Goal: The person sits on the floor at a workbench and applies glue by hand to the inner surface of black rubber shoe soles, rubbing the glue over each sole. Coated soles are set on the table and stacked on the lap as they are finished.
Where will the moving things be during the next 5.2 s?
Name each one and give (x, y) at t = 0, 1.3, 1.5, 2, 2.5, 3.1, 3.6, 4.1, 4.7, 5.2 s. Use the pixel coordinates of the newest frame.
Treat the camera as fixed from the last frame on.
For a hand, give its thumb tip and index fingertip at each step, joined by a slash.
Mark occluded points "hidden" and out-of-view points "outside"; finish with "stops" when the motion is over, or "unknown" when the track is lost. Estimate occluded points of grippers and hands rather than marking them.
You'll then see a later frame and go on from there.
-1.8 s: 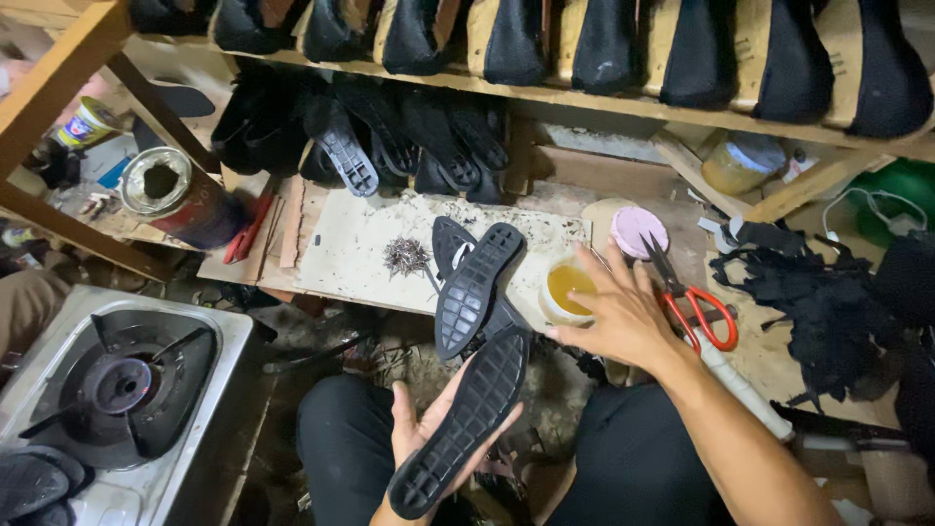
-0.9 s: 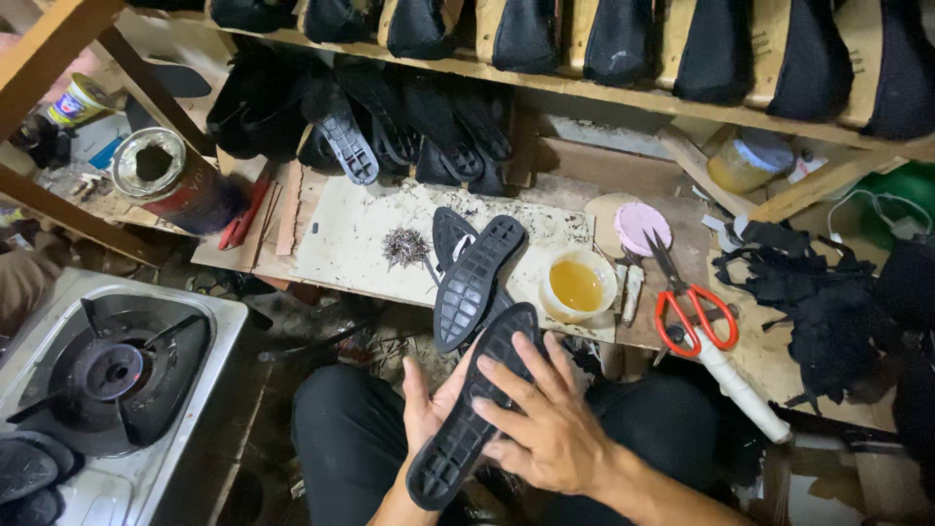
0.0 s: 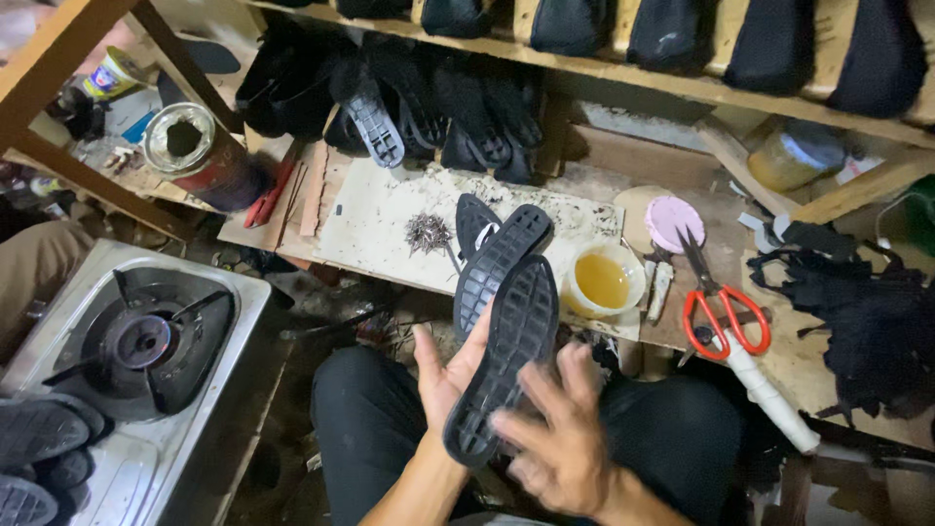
black rubber shoe sole: (505, 361) (611, 128) (577, 150) (580, 159) stops
black rubber shoe sole: (494, 260) (494, 260) (494, 260) (504, 260) (474, 300) (524, 464) (524, 375) (547, 395) (559, 369) (496, 352)
left hand: (408, 327)/(513, 296) (405, 368)/(421, 329) (434, 358)/(435, 330) (483, 334)/(451, 299) (436, 320)/(424, 311) (519, 449)/(524, 451) (503, 325)/(522, 331) (526, 338)/(538, 353) (546, 389)/(553, 358) (490, 371)/(499, 333)
right hand: (523, 450)/(505, 395) (572, 156)/(613, 103) (545, 191)/(572, 135) (610, 290)/(614, 254) (600, 322)/(612, 290) (609, 311)/(631, 307) (574, 402)/(560, 363) (587, 380)/(560, 367) (574, 362)/(575, 318) (601, 308)/(619, 301)

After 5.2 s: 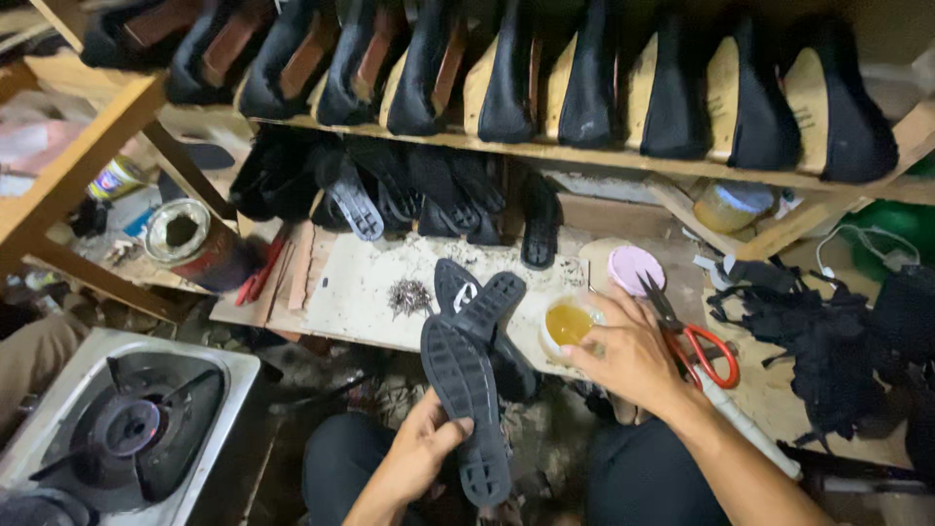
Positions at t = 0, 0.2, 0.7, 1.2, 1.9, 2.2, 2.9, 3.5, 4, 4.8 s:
black rubber shoe sole: (467, 405) (484, 402) (503, 411) (486, 368) (494, 430) (514, 442) (506, 431) (524, 434) (518, 408) (497, 394)
left hand: (470, 426)/(477, 388) (481, 426)/(491, 385) (499, 436)/(509, 382) (495, 407)/(496, 348) (439, 415)/(481, 398) (516, 466)/(521, 414) (496, 428)/(504, 377) (512, 436)/(520, 381) (518, 440)/(522, 377) (494, 424)/(501, 361)
right hand: (569, 356)/(585, 347) (567, 393)/(553, 377) (550, 398)/(529, 383) (547, 415)/(515, 405) (584, 391)/(591, 323) (543, 391)/(537, 344) (577, 380)/(564, 365) (572, 399)/(537, 377) (556, 423)/(544, 398) (561, 434)/(525, 426)

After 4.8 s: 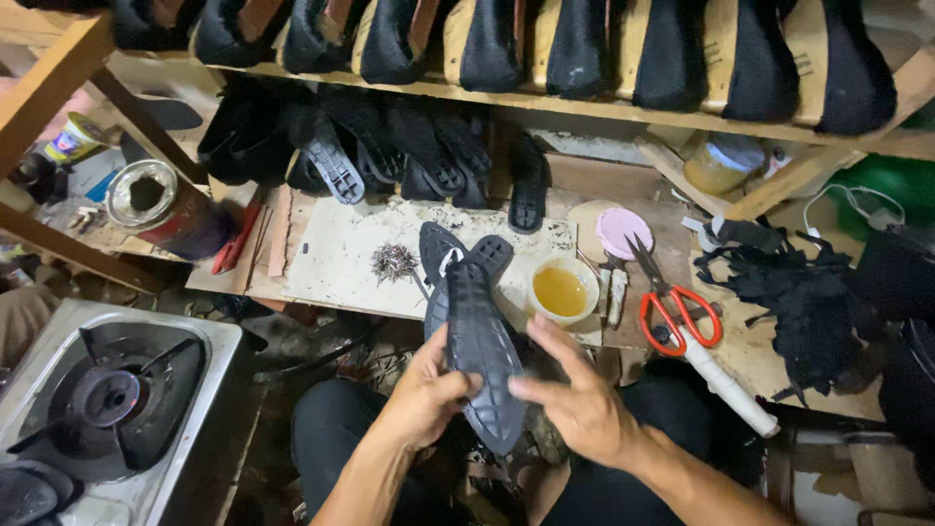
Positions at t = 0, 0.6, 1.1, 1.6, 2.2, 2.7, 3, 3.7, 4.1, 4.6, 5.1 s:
black rubber shoe sole: (482, 355) (469, 334) (471, 352) (465, 428) (474, 401) (465, 386) (461, 346) (483, 276) (571, 164) (554, 166) (562, 179)
black rubber shoe sole: (479, 266) (479, 266) (479, 266) (479, 266) (479, 266) (479, 266) (479, 266) (479, 266) (479, 266) (447, 282) (396, 322)
left hand: (478, 384)/(486, 323) (472, 354)/(458, 305) (476, 421)/(473, 351) (388, 390)/(478, 364) (392, 363)/(492, 338) (382, 345)/(479, 317) (376, 324)/(454, 282) (372, 320)/(424, 275) (402, 368)/(414, 339) (442, 365)/(423, 339) (350, 346)/(357, 335)
right hand: (546, 392)/(509, 385) (548, 391)/(516, 376) (544, 371)/(541, 305) (545, 330)/(553, 282) (499, 423)/(489, 378) (495, 407)/(481, 373) (470, 444)/(462, 408) (532, 332)/(536, 279) (560, 180)/(590, 136) (542, 203)/(548, 164) (546, 310)/(554, 275)

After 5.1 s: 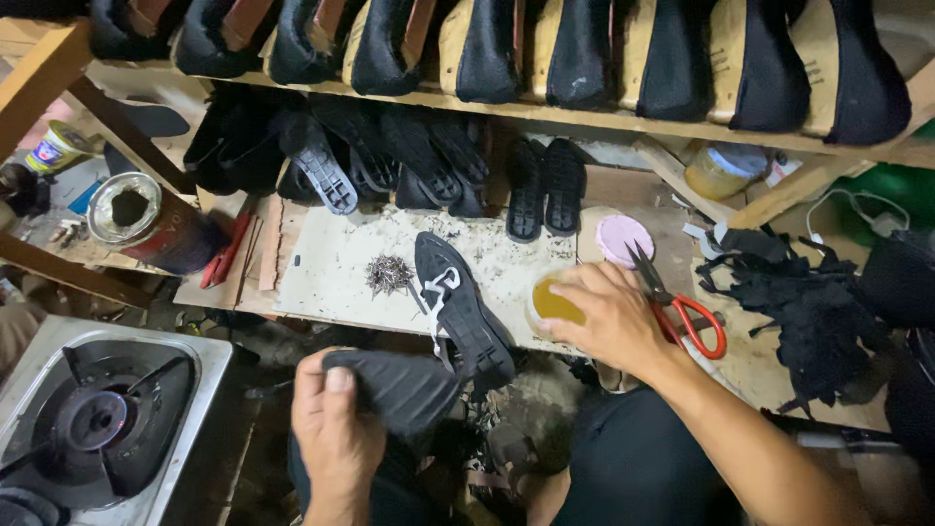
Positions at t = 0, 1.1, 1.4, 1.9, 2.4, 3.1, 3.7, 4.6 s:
black rubber shoe sole: (394, 389) (484, 446) (506, 461) (503, 421) (492, 433) (474, 417) (470, 410) (442, 360)
left hand: (345, 373)/(352, 361) (471, 383)/(496, 383) (490, 394)/(507, 406) (472, 380)/(502, 374) (487, 426)/(502, 389) (469, 414)/(479, 367) (472, 407)/(478, 349) (481, 387)/(449, 332)
right hand: (549, 328)/(556, 291) (534, 434)/(502, 421) (545, 396)/(515, 394) (533, 420)/(535, 364) (546, 399)/(517, 365) (556, 345)/(551, 312) (537, 423)/(513, 390) (540, 403)/(536, 344)

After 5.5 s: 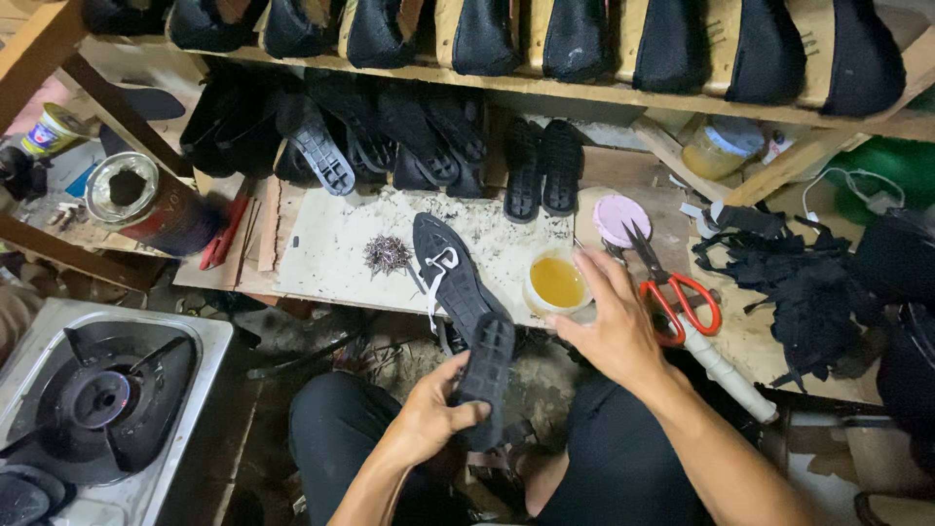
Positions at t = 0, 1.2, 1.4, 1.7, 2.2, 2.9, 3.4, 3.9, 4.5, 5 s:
black rubber shoe sole: (484, 380) (493, 396) (497, 390) (486, 367) (489, 385) (482, 378) (484, 368) (469, 322) (455, 310) (457, 404)
left hand: (487, 415)/(490, 358) (484, 397)/(489, 336) (490, 406)/(497, 343) (484, 375)/(481, 341) (484, 404)/(495, 345) (482, 399)/(489, 349) (478, 392)/(492, 337) (475, 349)/(474, 300) (482, 342)/(456, 295) (412, 376)/(476, 358)
right hand: (555, 322)/(579, 256) (541, 352)/(513, 327) (551, 344)/(522, 321) (529, 401)/(514, 393) (530, 383)/(502, 347) (534, 308)/(541, 250) (541, 364)/(514, 334) (529, 391)/(504, 389) (535, 372)/(527, 341) (535, 353)/(513, 297)

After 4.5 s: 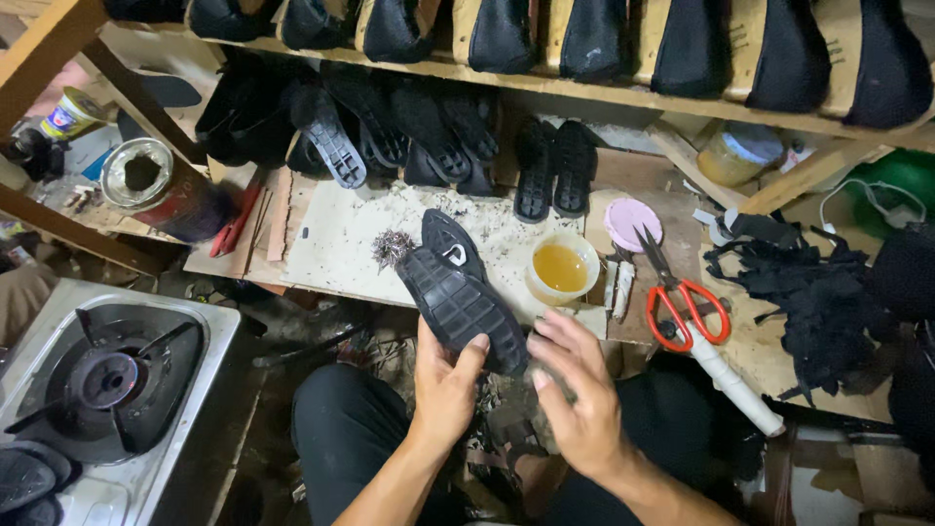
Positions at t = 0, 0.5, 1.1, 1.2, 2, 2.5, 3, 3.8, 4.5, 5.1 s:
black rubber shoe sole: (462, 308) (461, 403) (458, 424) (465, 422) (463, 413) (454, 383) (465, 371) (476, 297) (625, 171) (612, 173)
left hand: (487, 342)/(463, 293) (416, 372)/(480, 357) (371, 383)/(472, 353) (376, 379)/(481, 351) (372, 367)/(479, 335) (397, 325)/(468, 312) (379, 332)/(465, 300) (382, 337)/(430, 277) (368, 394)/(413, 361) (440, 350)/(434, 321)
right hand: (540, 374)/(532, 343) (540, 355)/(520, 298) (560, 298)/(575, 301) (568, 317)/(558, 316) (520, 387)/(507, 352) (514, 355)/(519, 334) (498, 378)/(485, 339) (515, 376)/(515, 317) (607, 188)/(640, 143) (474, 346)/(475, 295)

